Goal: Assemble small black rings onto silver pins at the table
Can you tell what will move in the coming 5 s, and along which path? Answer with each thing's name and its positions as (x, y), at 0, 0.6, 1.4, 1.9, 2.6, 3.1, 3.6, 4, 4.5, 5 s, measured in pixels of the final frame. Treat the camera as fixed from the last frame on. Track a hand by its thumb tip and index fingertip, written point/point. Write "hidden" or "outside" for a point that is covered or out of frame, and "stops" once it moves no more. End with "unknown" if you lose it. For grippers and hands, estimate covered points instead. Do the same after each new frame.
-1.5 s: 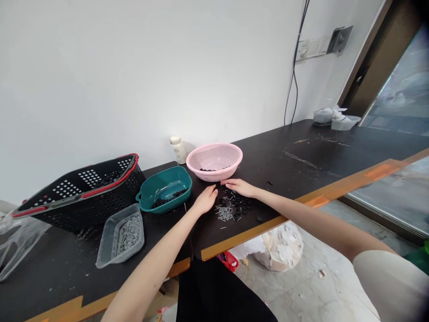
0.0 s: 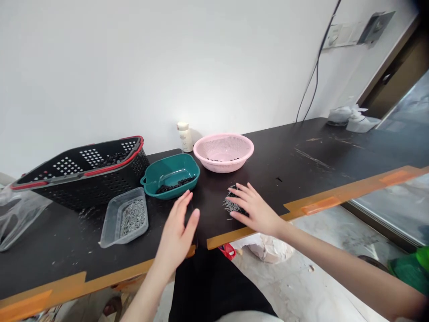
handful of round black assembled parts: (177, 229) (177, 229) (177, 229) (177, 229) (159, 212) (145, 199) hidden hidden hidden hidden
small black plastic base piece: hidden hidden hidden (147, 273) (149, 270) (149, 271) (148, 263) (166, 246) (178, 232) (190, 229)
left hand: (197, 209)/(196, 193) (162, 179)/(164, 179) (182, 174)/(180, 171) (159, 259)/(162, 263) (157, 257)/(160, 262) (155, 255)/(160, 261) (153, 253)/(159, 252) (171, 242)/(175, 238) (187, 228)/(187, 223) (192, 233)/(190, 226)
right hand: (231, 210)/(224, 198) (225, 200)/(219, 197) (194, 240)/(186, 231) (178, 240)/(178, 212) (167, 236)/(171, 232) (146, 200)/(149, 198) (103, 134)/(113, 138) (218, 176)/(219, 177) (223, 190)/(225, 192) (191, 223)/(191, 225)

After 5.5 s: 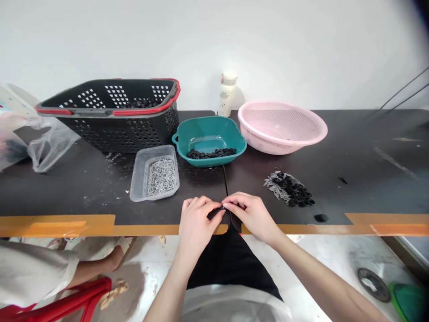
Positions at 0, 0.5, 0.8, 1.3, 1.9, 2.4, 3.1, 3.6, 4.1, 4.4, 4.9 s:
small black plastic base piece: (217, 210) (217, 210) (218, 209) (216, 210) (216, 208) (217, 208) (216, 210) (213, 213) (216, 212) (219, 216) (226, 216)
small black ring: hidden hidden hidden hidden (281, 170) (273, 176) (222, 207) (220, 208) (219, 209) (221, 214) (228, 216)
left hand: (222, 209)/(222, 207) (221, 210)/(222, 207) (221, 210)/(223, 207) (221, 210)/(221, 205) (221, 211)/(219, 207) (221, 210)/(222, 205) (216, 215)/(220, 204) (219, 217)/(216, 211) (221, 215)/(216, 216) (225, 219)/(218, 213) (228, 220)/(229, 211)
right hand: (226, 203)/(223, 207) (226, 207)/(222, 211) (226, 209)/(222, 211) (286, 173)/(286, 169) (284, 173)/(280, 172) (274, 180)/(269, 175) (224, 212)/(221, 204) (223, 214)/(223, 205) (223, 214)/(219, 205) (222, 216)/(219, 209) (231, 216)/(228, 212)

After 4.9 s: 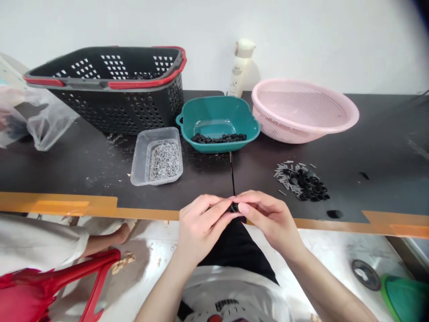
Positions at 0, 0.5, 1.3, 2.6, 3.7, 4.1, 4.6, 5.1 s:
small black plastic base piece: (233, 207) (237, 214) (233, 216) (236, 222) (242, 231) (241, 234) (237, 225) (239, 218)
small black ring: (235, 207) (239, 214) (235, 216) (239, 222) (245, 231) (243, 234) (240, 224) (240, 218)
left hand: (235, 211)/(237, 202) (236, 215)/(241, 205) (232, 217)/(237, 205) (235, 225)/(238, 212) (241, 233)/(244, 220) (242, 239)/(249, 226) (246, 231)/(247, 218) (236, 221)/(239, 214)
right hand: (239, 208)/(236, 203) (241, 221)/(241, 208) (239, 220)/(239, 212) (241, 225)/(234, 223) (247, 234)/(237, 233) (245, 240)/(242, 240) (243, 224)/(231, 227) (252, 219)/(248, 212)

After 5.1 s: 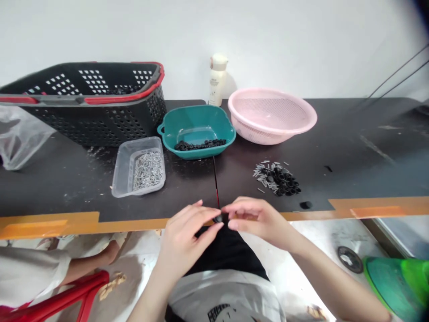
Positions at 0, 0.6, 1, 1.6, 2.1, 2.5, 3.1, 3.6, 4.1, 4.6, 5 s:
small black plastic base piece: (219, 218) (201, 200) (193, 191) stops
small black ring: (220, 218) (202, 199) (193, 191) stops
small black plastic base piece: hidden hidden hidden hidden (217, 210) (215, 211) (211, 199) (220, 210) (221, 214) stops
small silver pin: (261, 191) (254, 188) (239, 194) (251, 193) (221, 207) (216, 209) (215, 201) (225, 211) hidden hidden hidden
small black ring: hidden hidden hidden hidden hidden hidden (302, 199) (252, 202) (228, 210) (225, 209) (223, 212)
left hand: (216, 222)/(217, 214) (195, 196)/(196, 188) (203, 139)/(203, 137) (233, 152)/(228, 152) (226, 215)/(220, 212) (222, 214)/(218, 214) (212, 204)/(214, 193) (222, 215)/(225, 208) (228, 218)/(224, 213) (226, 218)/(219, 217) (229, 218)/(216, 223)
right hand: (231, 218)/(228, 212) (256, 189)/(255, 192) (242, 195)/(237, 196) (254, 193)/(250, 191) (224, 207)/(222, 211) (223, 210)/(219, 215) (304, 201)/(305, 195) (257, 204)/(254, 196) (232, 209)/(231, 208) (229, 207)/(228, 209) (228, 212)/(225, 210)

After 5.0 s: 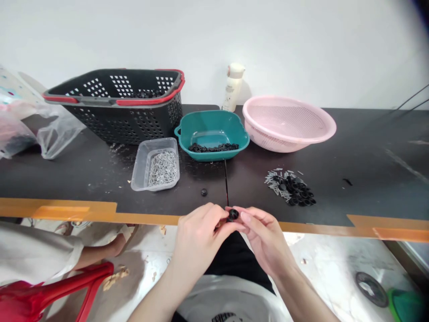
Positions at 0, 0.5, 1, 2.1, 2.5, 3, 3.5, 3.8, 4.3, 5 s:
small black plastic base piece: (231, 216) (227, 220) (231, 226) (229, 226) (229, 229) (233, 230) (232, 231) (232, 228) (233, 232) (205, 218)
small black ring: (234, 214) (229, 221) (233, 226) (232, 226) (232, 230) (235, 230) (234, 230) (233, 228) (235, 232) (207, 217)
left hand: (240, 219)/(226, 223) (241, 230)/(230, 211) (232, 227)/(235, 220) (229, 231)/(237, 208) (230, 236)/(240, 208) (235, 235)/(242, 215) (237, 237)/(242, 216) (238, 234)/(239, 215) (239, 237)/(241, 218) (224, 216)/(230, 201)
right hand: (239, 214)/(236, 212) (235, 218)/(231, 211) (236, 228)/(231, 221) (237, 224)/(229, 230) (236, 229)/(230, 229) (237, 223)/(232, 235) (237, 222)/(234, 250) (235, 219)/(238, 250) (237, 226)/(247, 258) (225, 205)/(228, 224)

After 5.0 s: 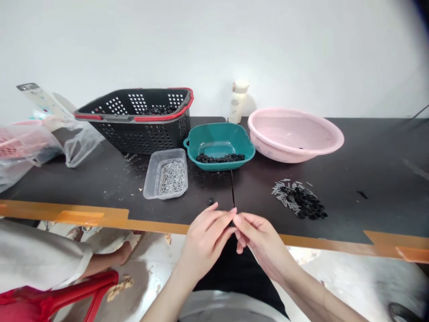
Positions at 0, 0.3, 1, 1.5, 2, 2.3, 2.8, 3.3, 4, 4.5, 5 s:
small black plastic base piece: (213, 228) (206, 224) (207, 209) stops
small black ring: (214, 227) (207, 223) (207, 209) stops
small black plastic base piece: hidden hidden hidden hidden hidden (214, 142) (204, 181) (203, 193) (211, 197) (210, 193) (217, 194)
small silver pin: hidden hidden hidden hidden hidden (266, 196) (208, 179) (207, 191) (214, 197) (214, 191) (221, 193)
left hand: (232, 227)/(238, 212) (211, 222)/(214, 217) (209, 150)/(208, 147) (216, 157)/(214, 155) (221, 154)/(218, 152) (214, 145)/(217, 147) (208, 187)/(204, 181) (207, 194)/(205, 193) (210, 198)/(218, 192) (213, 195)/(213, 187) (220, 197)/(220, 189)
right hand: (233, 215)/(235, 235) (263, 213)/(257, 210) (316, 231)/(311, 227) (323, 228)/(316, 231) (292, 220)/(292, 219) (271, 195)/(267, 192) (212, 180)/(218, 182) (219, 193)/(219, 202) (278, 174)/(281, 172) (287, 176)/(281, 178) (286, 190)/(283, 189)

